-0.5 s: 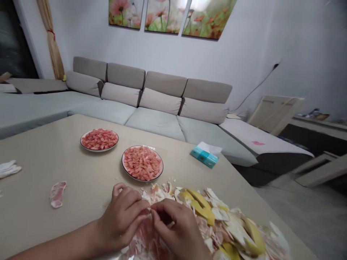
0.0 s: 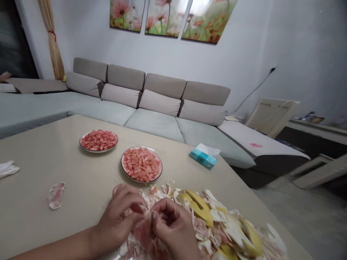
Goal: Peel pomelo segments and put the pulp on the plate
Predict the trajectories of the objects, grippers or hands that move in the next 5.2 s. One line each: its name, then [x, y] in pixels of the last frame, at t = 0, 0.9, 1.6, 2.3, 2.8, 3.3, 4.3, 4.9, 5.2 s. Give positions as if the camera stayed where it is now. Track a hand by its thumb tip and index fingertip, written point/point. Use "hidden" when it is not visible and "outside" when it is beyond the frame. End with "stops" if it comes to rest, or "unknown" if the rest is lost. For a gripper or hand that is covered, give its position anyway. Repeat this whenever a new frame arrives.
pink pomelo segment: [138, 211] [140, 204] [143, 207] [142, 207] [139, 206] [136, 202] [135, 197] [139, 203] [138, 201]
left hand: [140, 209]/[145, 207] [146, 213]/[143, 206] [146, 213]/[143, 207] [145, 208]/[145, 207] [143, 200]/[148, 201] [141, 195]/[144, 198] [135, 184]/[141, 191] [140, 192]/[145, 198] [138, 190]/[141, 185]
right hand: [149, 210]/[152, 216] [149, 205]/[145, 205] [153, 210]/[149, 215] [152, 207]/[149, 213] [152, 203]/[148, 198] [157, 210]/[151, 218] [145, 211]/[139, 207] [149, 211]/[143, 211] [156, 204]/[150, 195]

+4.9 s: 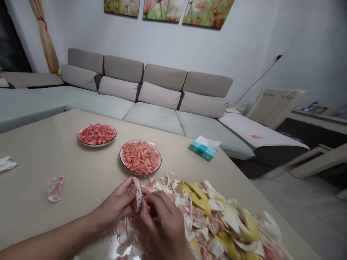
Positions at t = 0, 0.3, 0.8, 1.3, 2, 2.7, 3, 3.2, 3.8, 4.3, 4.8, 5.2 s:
pink pomelo segment: [137, 194] [136, 192] [142, 194] [138, 202] [139, 196] [137, 208] [131, 211] [130, 208] [132, 201] [134, 198] [133, 205] [134, 203]
left hand: [139, 184]/[144, 190] [137, 182]/[139, 177] [139, 187]/[138, 181] [143, 193]/[149, 187] [144, 200]/[142, 190] [143, 199]/[147, 197] [141, 201]/[144, 203] [138, 192]/[139, 207] [138, 187]/[139, 190] [139, 189]/[141, 188] [140, 190]/[143, 198] [143, 201]/[142, 199]
right hand: [147, 202]/[142, 202] [154, 196]/[148, 187] [150, 197]/[143, 190] [147, 194]/[148, 190] [149, 200]/[146, 203] [153, 207]/[152, 212] [163, 199]/[164, 202] [173, 192]/[174, 201] [145, 199]/[139, 201] [140, 200]/[137, 201] [147, 204]/[148, 207] [158, 200]/[159, 203]

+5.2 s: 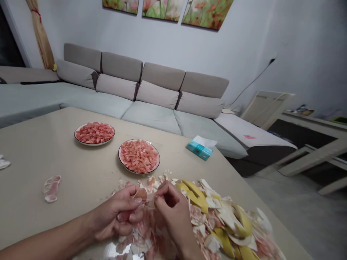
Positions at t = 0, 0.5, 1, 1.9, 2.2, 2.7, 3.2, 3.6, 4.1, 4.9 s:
pink pomelo segment: [134, 202] [137, 198] [142, 198] [138, 194] [138, 196] [139, 192] [133, 191] [131, 191] [132, 192] [135, 192]
left hand: [143, 200]/[142, 198] [143, 195]/[143, 198] [149, 207]/[144, 197] [143, 194]/[143, 191] [141, 195]/[143, 193] [142, 193]/[144, 187] [144, 199]/[141, 188] [144, 200]/[140, 188] [147, 201]/[143, 191] [145, 202]/[144, 184]
right hand: [158, 199]/[159, 201] [169, 190]/[169, 195] [152, 192]/[151, 186] [148, 202]/[147, 210] [145, 198]/[148, 210] [148, 192]/[149, 202] [146, 191]/[148, 203] [144, 193]/[146, 203] [146, 194]/[148, 203] [177, 176]/[176, 185]

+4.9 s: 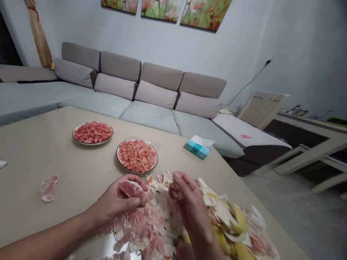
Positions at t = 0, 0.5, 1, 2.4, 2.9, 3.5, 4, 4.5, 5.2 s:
pink pomelo segment: [133, 190] [128, 189] [126, 189] [126, 193] [126, 191] [121, 165] [127, 150] [131, 143] [127, 191]
left hand: [143, 199]/[141, 183] [143, 197]/[144, 188] [142, 197]/[140, 192] [143, 196]/[141, 197] [143, 198]/[139, 202] [135, 165]/[133, 168] [142, 151]/[139, 154] [138, 142]/[136, 143] [132, 175]/[139, 179]
right hand: [174, 174]/[173, 183] [146, 188]/[145, 190] [148, 186]/[147, 188] [143, 192]/[143, 197] [140, 197]/[145, 202] [150, 170]/[150, 174] [140, 151]/[138, 153] [143, 145]/[143, 146] [148, 188]/[143, 180]

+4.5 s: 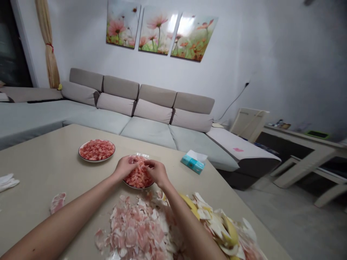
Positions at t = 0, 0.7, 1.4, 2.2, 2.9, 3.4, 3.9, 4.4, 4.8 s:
pink pomelo segment: [133, 161] [131, 206] [122, 192] [128, 172] [126, 190] [129, 196] [135, 201] [136, 202] [135, 204]
left hand: [140, 159]/[138, 161] [135, 191]/[142, 194] [137, 191]/[133, 196] [135, 171]/[137, 172] [134, 191]/[133, 197] [141, 196]/[141, 197] [134, 189]/[137, 195] [141, 207]/[140, 199] [141, 211]/[140, 206]
right hand: [143, 163]/[144, 163] [149, 202]/[145, 195] [141, 167]/[138, 166] [140, 171]/[136, 174] [148, 169]/[142, 167] [152, 193]/[148, 195] [140, 213]/[138, 201] [142, 209]/[141, 202] [142, 208]/[139, 209]

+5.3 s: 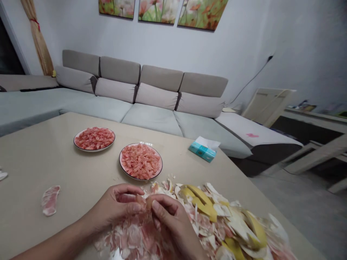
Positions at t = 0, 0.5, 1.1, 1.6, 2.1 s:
left hand: [143, 206]/[142, 196] [135, 183]/[132, 183] [142, 206]/[139, 199] [144, 205]/[141, 203] [142, 204]/[140, 202]
right hand: [152, 201]/[146, 203] [152, 197]/[149, 196] [142, 206]/[140, 204] [141, 206]/[139, 204] [145, 202]/[140, 207]

